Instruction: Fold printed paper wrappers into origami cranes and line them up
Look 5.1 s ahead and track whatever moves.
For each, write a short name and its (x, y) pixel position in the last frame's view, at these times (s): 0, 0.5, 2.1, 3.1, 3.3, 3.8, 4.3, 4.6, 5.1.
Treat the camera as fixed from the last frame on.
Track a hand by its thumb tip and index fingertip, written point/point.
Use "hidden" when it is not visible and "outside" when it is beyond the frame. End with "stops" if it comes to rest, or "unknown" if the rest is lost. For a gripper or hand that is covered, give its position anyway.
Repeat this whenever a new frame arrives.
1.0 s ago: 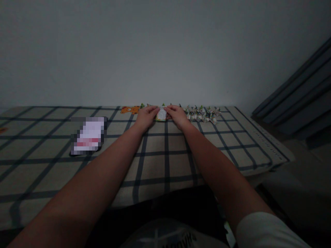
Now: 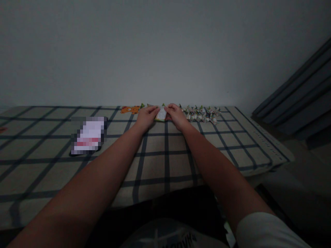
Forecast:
white and green printed paper wrapper: (161, 114) (163, 111) (159, 110) (162, 106) (163, 105) (163, 107) (163, 107) (162, 107) (165, 113)

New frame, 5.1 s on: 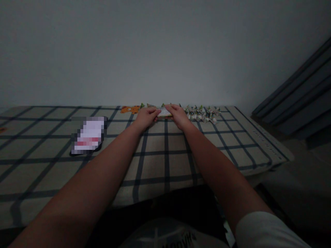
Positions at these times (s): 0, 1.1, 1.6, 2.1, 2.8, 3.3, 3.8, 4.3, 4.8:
white and green printed paper wrapper: (164, 112) (162, 116) (161, 118) (163, 118) (162, 119) (164, 115) (164, 113) stops
left hand: (160, 111)/(158, 118) (161, 112)/(160, 117) (160, 113)/(158, 120) (161, 114)/(160, 117) (161, 113)/(161, 116) (161, 111)/(161, 117) (160, 110)/(163, 112) stops
right hand: (164, 106)/(164, 108) (162, 110)/(162, 111) (161, 113)/(162, 114) (164, 112)/(162, 113) (162, 113)/(163, 114) (164, 109)/(165, 111) (166, 106)/(167, 110) (167, 104)/(167, 109) (168, 103)/(168, 108)

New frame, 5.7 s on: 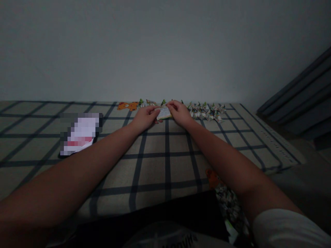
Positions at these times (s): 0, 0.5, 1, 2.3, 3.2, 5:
left hand: (161, 111)/(163, 112) (163, 110)/(164, 110) (163, 110)/(165, 107) (161, 108)/(161, 110) (162, 113)/(162, 114) (164, 113)/(157, 119)
right hand: (167, 106)/(166, 107) (157, 122)/(162, 116) (159, 120)/(163, 116) (164, 106)/(166, 109) (165, 106)/(165, 107) (162, 110)/(162, 111)

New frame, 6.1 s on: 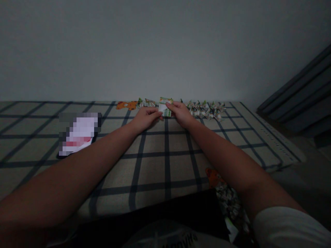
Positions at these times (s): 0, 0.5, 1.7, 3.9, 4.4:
white and green printed paper wrapper: (165, 108) (164, 107) (164, 110) (158, 113) (162, 117)

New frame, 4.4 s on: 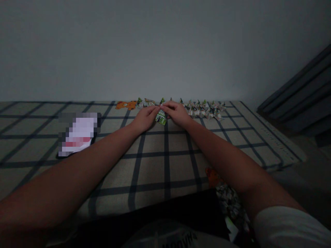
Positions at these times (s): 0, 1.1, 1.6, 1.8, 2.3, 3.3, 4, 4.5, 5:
white and green printed paper wrapper: (161, 117) (162, 115) (164, 115) (162, 112) (163, 113) (161, 110) (158, 113) (162, 115) (162, 113)
left hand: (161, 108)/(162, 113) (160, 110)/(162, 115) (162, 112)/(163, 117) (159, 109)/(161, 114) (160, 110)/(161, 115) (157, 107)/(159, 108) (155, 104)/(157, 107) (160, 109)/(156, 114) (157, 105)/(154, 113)
right hand: (159, 107)/(160, 109) (160, 106)/(162, 108) (163, 100)/(164, 108) (161, 103)/(162, 108) (162, 106)/(163, 109) (161, 107)/(161, 109) stops

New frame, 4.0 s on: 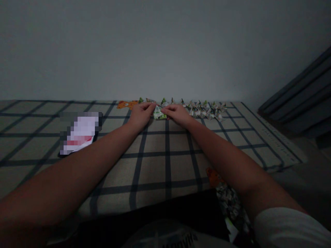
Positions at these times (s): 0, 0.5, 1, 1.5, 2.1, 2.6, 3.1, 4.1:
left hand: (156, 104)/(158, 107) (161, 109)/(157, 114) (158, 105)/(155, 113) (159, 104)/(162, 103) (161, 105)/(161, 103) (161, 107)/(157, 108) unknown
right hand: (160, 111)/(162, 113) (160, 109)/(163, 112) (160, 108)/(162, 112) (162, 106)/(162, 108) (161, 107)/(159, 107) (162, 108)/(167, 108) (161, 107)/(168, 108) (160, 111)/(160, 112)

